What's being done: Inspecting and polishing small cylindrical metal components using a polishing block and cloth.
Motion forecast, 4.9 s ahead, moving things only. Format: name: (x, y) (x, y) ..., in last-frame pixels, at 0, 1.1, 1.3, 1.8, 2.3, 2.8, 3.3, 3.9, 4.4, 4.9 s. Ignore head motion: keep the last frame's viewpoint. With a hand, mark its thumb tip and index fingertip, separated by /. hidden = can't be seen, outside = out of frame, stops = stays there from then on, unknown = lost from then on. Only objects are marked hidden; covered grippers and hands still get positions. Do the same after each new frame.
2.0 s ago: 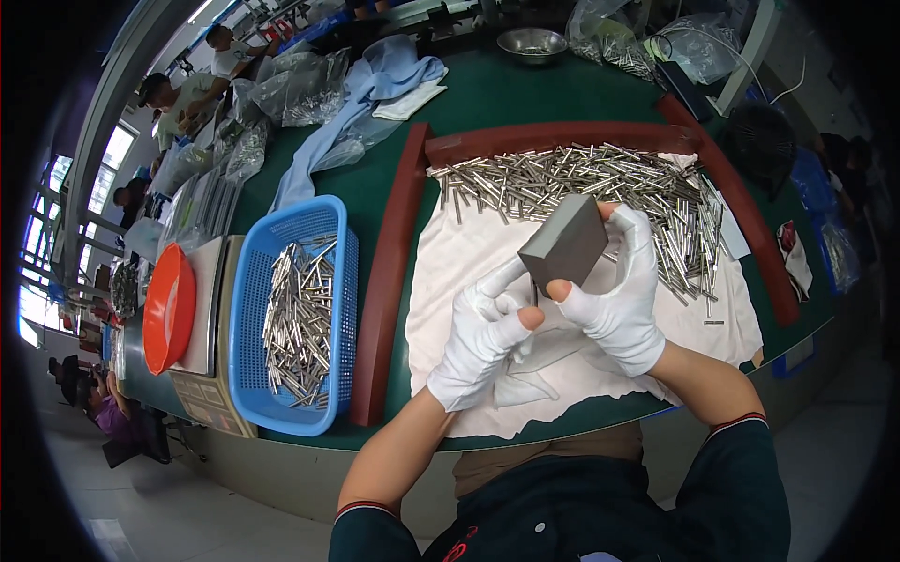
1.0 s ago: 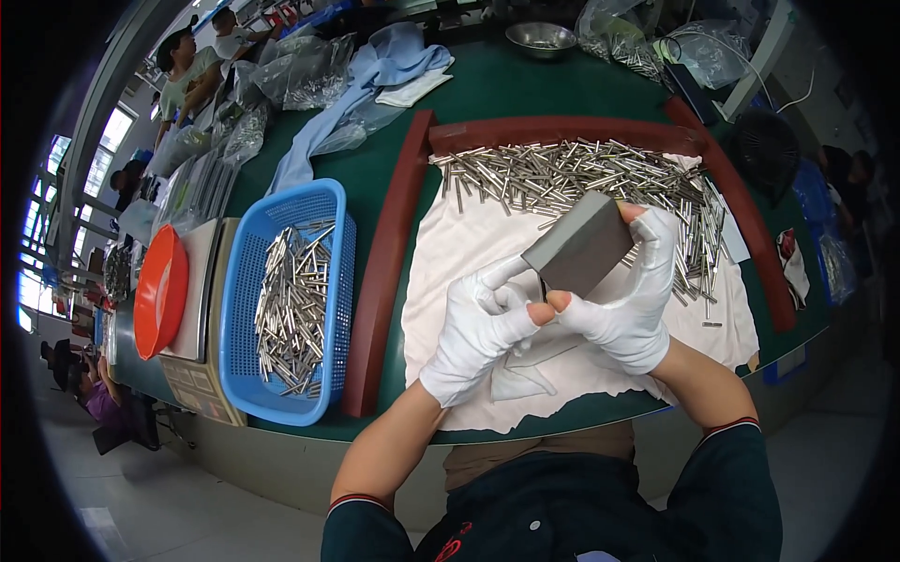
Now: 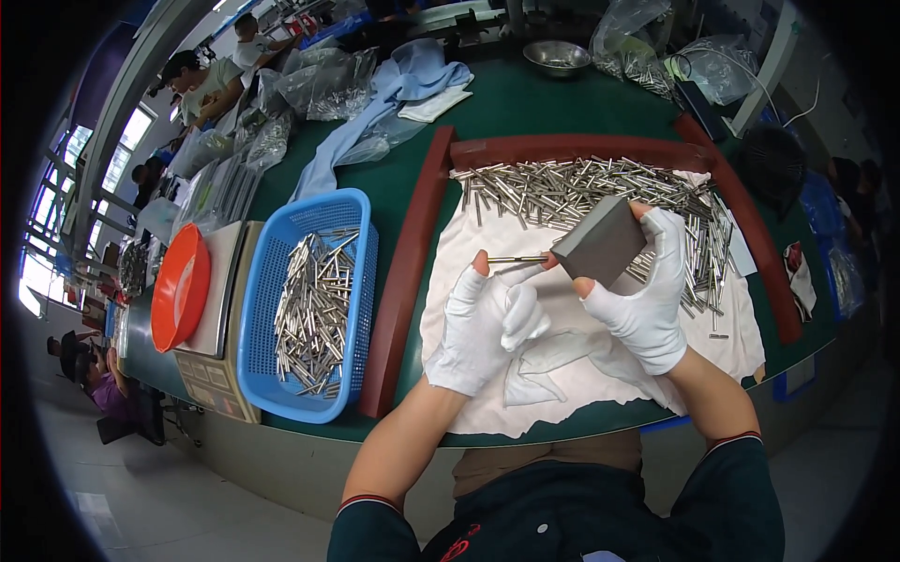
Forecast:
gray polishing block: (599, 243) (582, 252) (582, 252) (592, 248) (595, 256) (599, 245) (597, 231) (582, 250) (590, 257) (593, 252)
small metal rod: (516, 259) (538, 268) (541, 265) (546, 267) (552, 282) (570, 293) (547, 276) (553, 296) (553, 292) (551, 286)
left hand: (469, 247)/(555, 269) (527, 286)/(549, 242) (530, 282)/(549, 241) (535, 286)/(550, 246) (549, 296)/(552, 252) (567, 308)/(569, 272) (558, 314)/(532, 245) (560, 323)/(539, 255) (559, 321)/(534, 255) (563, 328)/(537, 251)
right hand: (573, 282)/(629, 206) (564, 291)/(606, 222) (565, 287)/(603, 222) (576, 290)/(620, 218) (575, 293)/(626, 226) (572, 287)/(630, 213) (577, 270)/(619, 195) (568, 301)/(602, 211) (563, 309)/(620, 221) (569, 307)/(624, 211)

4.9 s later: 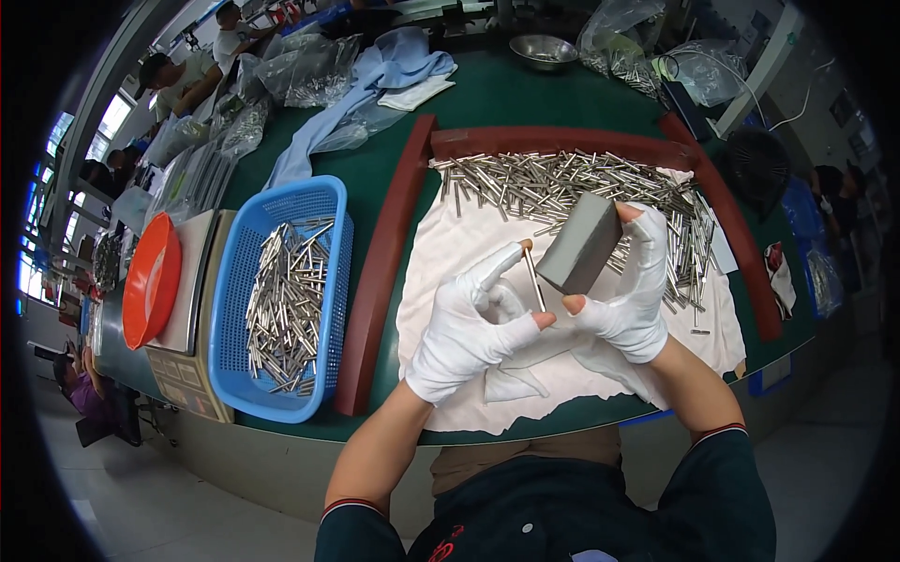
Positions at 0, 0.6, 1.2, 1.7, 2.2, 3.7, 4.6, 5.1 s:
gray polishing block: (579, 246) (568, 252) (573, 249) (568, 250) (568, 256) (587, 228) (554, 265) (546, 275)
small metal rod: (534, 280) (542, 305) (536, 291) (528, 275) (524, 272) (498, 270) (520, 283) (519, 287)
left hand: (547, 323)/(520, 244) (546, 333)/(535, 260) (542, 325)/(526, 254) (537, 311)/(519, 245) (538, 312)/(515, 239) (449, 243)/(530, 289) (496, 258)/(548, 316) (498, 264)/(554, 320)
right hand: (553, 301)/(613, 205) (558, 308)/(587, 203) (549, 301)/(606, 210) (542, 303)/(603, 216) (542, 302)/(599, 221) (571, 269)/(613, 195) (569, 304)/(555, 214) (569, 305)/(556, 218)

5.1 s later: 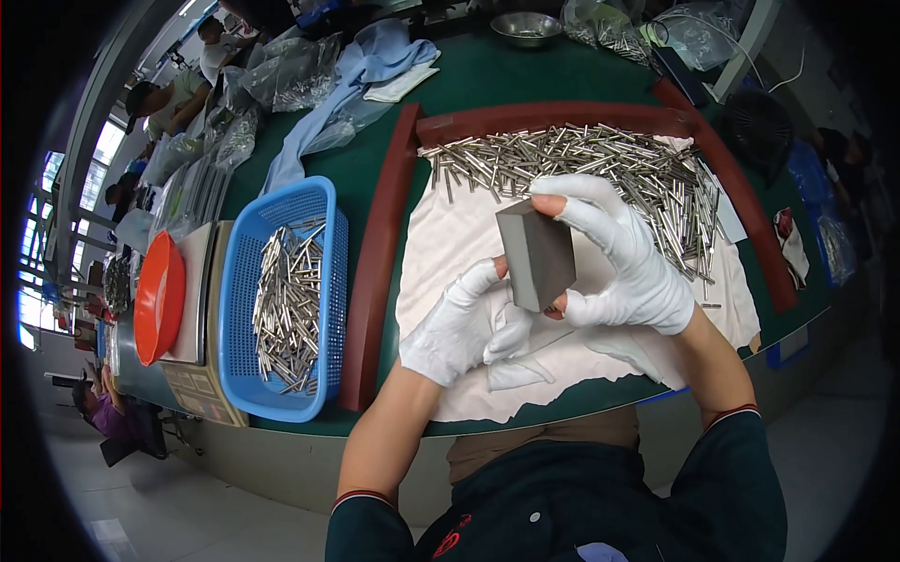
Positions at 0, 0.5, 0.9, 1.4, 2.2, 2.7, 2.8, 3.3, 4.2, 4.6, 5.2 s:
gray polishing block: (536, 254) (538, 250) (593, 175) (625, 147) (669, 117) (674, 116) (673, 117) (658, 128) (628, 154) (621, 147) (588, 182)
small metal rod: (512, 269) (511, 274) (519, 296) (357, 324) hidden hidden hidden hidden hidden hidden hidden
small metal rod: hidden hidden hidden hidden hidden hidden hidden (517, 219) (501, 242) (510, 251) (523, 257)
left hand: (489, 247)/(551, 301) (486, 247)/(558, 304) (492, 361)/(541, 267) (383, 358)/(326, 282) (572, 274)/(585, 253) (584, 237)/(589, 229) (581, 235)/(585, 227) (521, 248)/(513, 233) (513, 273)/(486, 213) (509, 278)/(507, 220) (531, 294)/(518, 225)
right hand: (565, 285)/(538, 194) (563, 289)/(541, 188) (593, 225)/(610, 131) (614, 188)/(648, 117) (643, 140)/(693, 105) (645, 138)/(697, 103) (644, 137)/(696, 103) (636, 149)/(680, 110) (617, 181)/(653, 128) (608, 177)/(643, 124) (581, 217)/(608, 146)

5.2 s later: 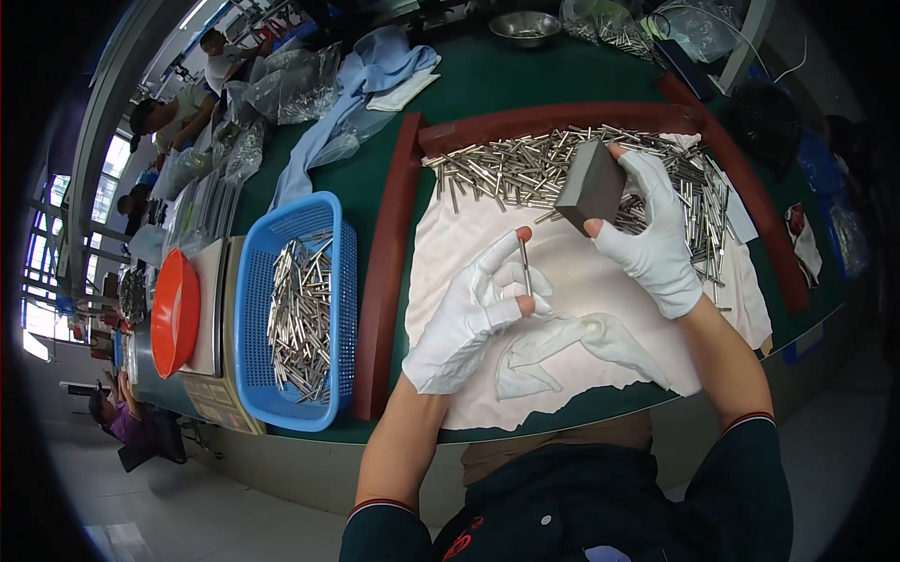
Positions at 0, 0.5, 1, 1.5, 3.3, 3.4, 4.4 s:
gray polishing block: (591, 188) (565, 230) (558, 234) (559, 235) (567, 240) stops
small metal rod: (526, 268) (526, 266) (535, 289) (540, 295) (535, 274) (534, 273) (526, 275)
left hand: (533, 307)/(522, 234) (534, 304)/(526, 231) (537, 309)/(536, 247) (543, 319)/(544, 248) (550, 320)/(544, 242) (548, 319)/(542, 241) (515, 309)/(534, 243)
right hand: (585, 225)/(609, 150) (570, 276)/(577, 182) (559, 284)/(570, 187) (557, 290)/(570, 185) (546, 291)/(592, 183) stops

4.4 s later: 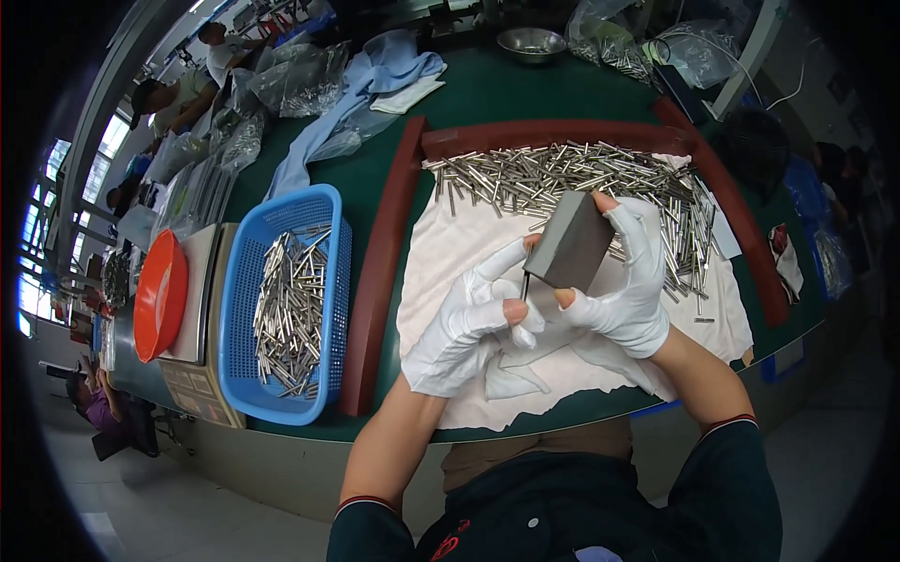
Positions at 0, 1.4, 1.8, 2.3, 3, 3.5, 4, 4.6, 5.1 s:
small metal rod: (526, 278) hidden (525, 298) (523, 299) (504, 266) (518, 268) (521, 275) (515, 267) (511, 260)
left hand: (518, 309)/(533, 250) (527, 316)/(530, 262) (532, 322)/(536, 277) (527, 317)/(535, 282) (515, 308)/(509, 242) (512, 302)/(515, 241) (519, 298)/(529, 251) (531, 303)/(541, 264) (510, 296)/(507, 232)

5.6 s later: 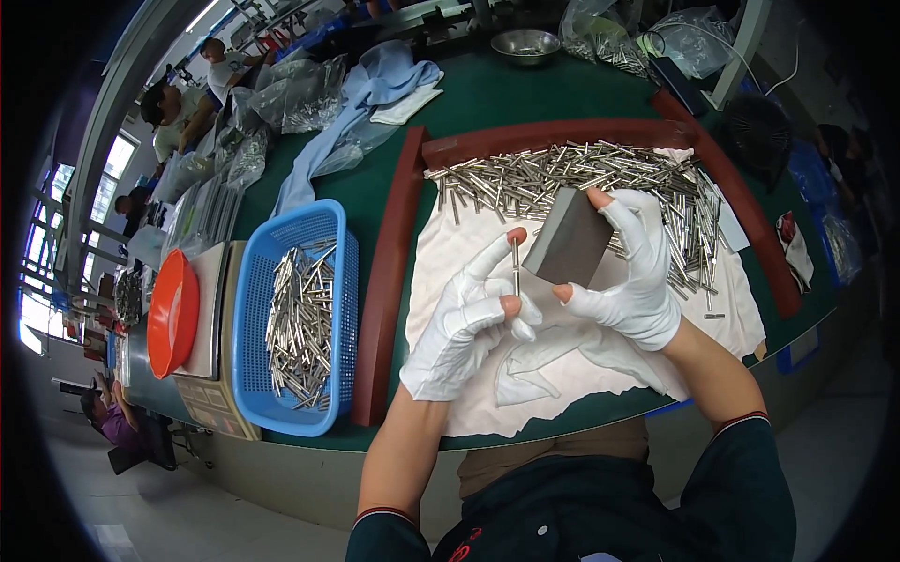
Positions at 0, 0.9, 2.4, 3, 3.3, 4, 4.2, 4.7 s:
small metal rod: (515, 268) (542, 297) (542, 297) (530, 290) (534, 292) (530, 289) (533, 298) (513, 270)
left hand: (514, 304)/(514, 239) (528, 301)/(542, 263) (534, 313)/(532, 254) (534, 319)/(541, 266) (532, 315)/(537, 257) (534, 315)/(540, 263) (535, 316)/(541, 266) (506, 308)/(517, 242)

